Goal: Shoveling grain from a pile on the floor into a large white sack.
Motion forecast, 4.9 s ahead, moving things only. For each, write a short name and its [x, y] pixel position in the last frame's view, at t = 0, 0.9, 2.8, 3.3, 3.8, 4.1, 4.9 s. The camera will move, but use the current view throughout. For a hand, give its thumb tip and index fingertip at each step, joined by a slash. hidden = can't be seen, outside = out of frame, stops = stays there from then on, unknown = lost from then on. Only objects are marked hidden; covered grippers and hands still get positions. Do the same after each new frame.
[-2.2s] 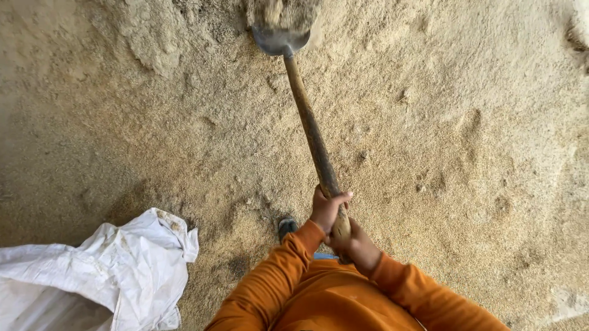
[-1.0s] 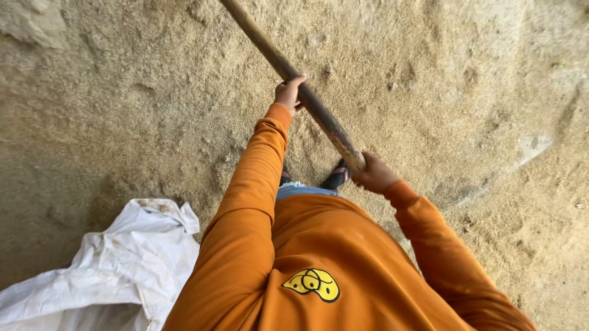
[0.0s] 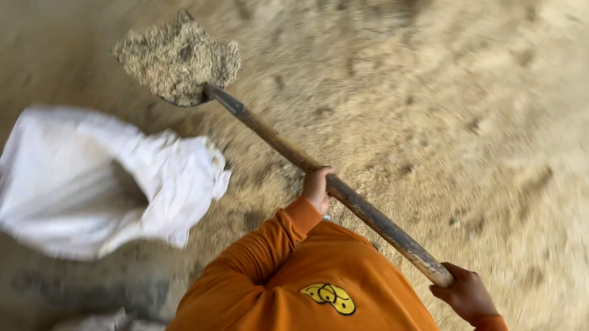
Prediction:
shovel with a wooden handle: [271, 138] [142, 198] hidden hidden hidden [381, 137] [302, 70]
left hand: [328, 169]/[331, 169] [200, 190]/[199, 196] unknown
right hand: [430, 285]/[436, 268] [286, 239]/[294, 239] outside outside [315, 227]/[331, 214] outside/[357, 276] [288, 194]/[297, 175]

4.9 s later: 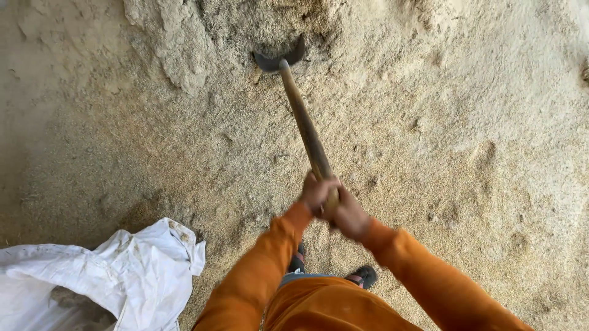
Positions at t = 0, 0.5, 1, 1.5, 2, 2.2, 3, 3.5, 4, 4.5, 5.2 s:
shovel with a wooden handle: [298, 107] [287, 81] [301, 80] [328, 115] [269, 161] [223, 197] outside outside [123, 258] [291, 81] [364, 3]
left hand: [337, 179]/[332, 179] [319, 155]/[315, 155] [323, 171]/[315, 178] [349, 138]/[350, 144] [320, 175]/[319, 181] [294, 198]/[293, 202] [179, 313]/[185, 311] [203, 296]/[205, 295] [217, 248]/[217, 251] [337, 141]/[336, 141] [374, 141]/[367, 128]
right hand: [322, 212]/[322, 193] [301, 182]/[306, 169] [335, 207]/[341, 192] [380, 263]/[397, 262] [429, 272]/[433, 256] [431, 262]/[428, 240] [326, 290]/[321, 279] [343, 299]/[338, 287] [361, 294]/[359, 277] [384, 307]/[392, 293] [345, 165]/[357, 145]

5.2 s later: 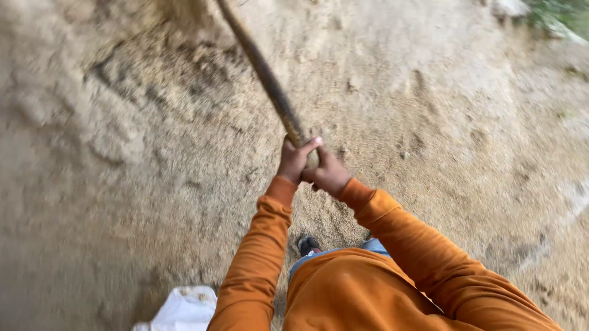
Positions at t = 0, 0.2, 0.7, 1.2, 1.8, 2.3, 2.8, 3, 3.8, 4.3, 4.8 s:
shovel with a wooden handle: [244, 39] [259, 50] [245, 43] [228, 36] outside [217, 23] [274, 59] [280, 63] [239, 27] [275, 57] [256, 132]
left hand: [317, 140]/[307, 132] [318, 156]/[312, 147] [275, 167]/[278, 163] [333, 175]/[320, 156] [306, 126]/[291, 125] [276, 203]/[272, 204] [317, 115]/[327, 124] [345, 121]/[335, 121] [290, 75]/[285, 73] [317, 89]/[316, 93] [309, 153]/[309, 156]
right hand: [302, 173]/[305, 150] [309, 196]/[317, 154] [313, 205]/[323, 170] [326, 218]/[328, 174] [301, 157]/[305, 135] [280, 168]/[286, 168] [361, 217]/[372, 188] [384, 227]/[387, 201] [313, 164]/[327, 149] [362, 196]/[379, 178] [392, 240]/[405, 229]

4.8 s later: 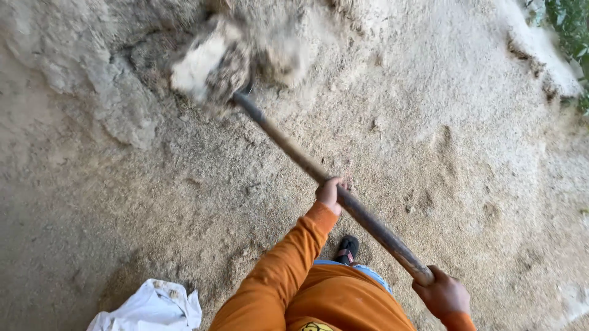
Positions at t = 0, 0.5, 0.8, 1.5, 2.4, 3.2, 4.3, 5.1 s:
shovel with a wooden handle: [289, 149] outside outside outside outside [252, 171] [215, 134] [232, 117]
left hand: [340, 177]/[338, 179] [206, 289]/[209, 287] outside outside outside [306, 230]/[298, 222] [275, 197]/[276, 196] [295, 197]/[292, 195]
right hand: [415, 276]/[429, 266] [346, 301]/[343, 277] [311, 325]/[310, 304] outside outside/[315, 319] [294, 277]/[293, 274] [278, 258]/[270, 239] [290, 234]/[294, 224]

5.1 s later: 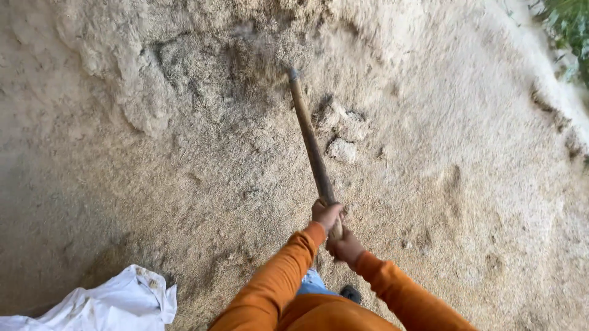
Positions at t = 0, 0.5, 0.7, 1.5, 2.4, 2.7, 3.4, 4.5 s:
shovel with a wooden handle: [302, 112] [310, 135] [319, 136] [186, 304] outside outside outside [294, 252]
left hand: [340, 207]/[337, 204] [335, 167]/[334, 170] [335, 152]/[334, 158] [248, 277]/[248, 282] outside outside outside outside
right hand: [328, 242]/[331, 233] [382, 271]/[387, 261] [383, 278]/[391, 271] [390, 327]/[392, 311] outside outside outside/[328, 326] outside

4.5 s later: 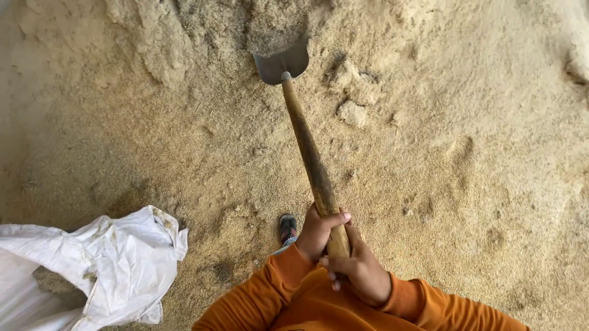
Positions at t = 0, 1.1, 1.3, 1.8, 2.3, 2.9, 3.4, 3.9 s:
shovel with a wooden handle: [299, 124] [286, 97] [288, 76] [317, 99] [332, 138] [255, 184] [151, 286] outside
left hand: [346, 216]/[346, 216] [333, 184]/[329, 186] [326, 149]/[323, 154] [350, 158]/[343, 162] [348, 148]/[347, 152] [279, 179]/[279, 185] [184, 255]/[186, 258] [154, 304]/[160, 298]
right hand: [327, 259]/[335, 218] [324, 221]/[325, 211] [312, 181]/[314, 183] [359, 237]/[370, 225] [403, 273]/[415, 277] [424, 252]/[430, 242] [345, 226]/[348, 214] [304, 264]/[305, 246]

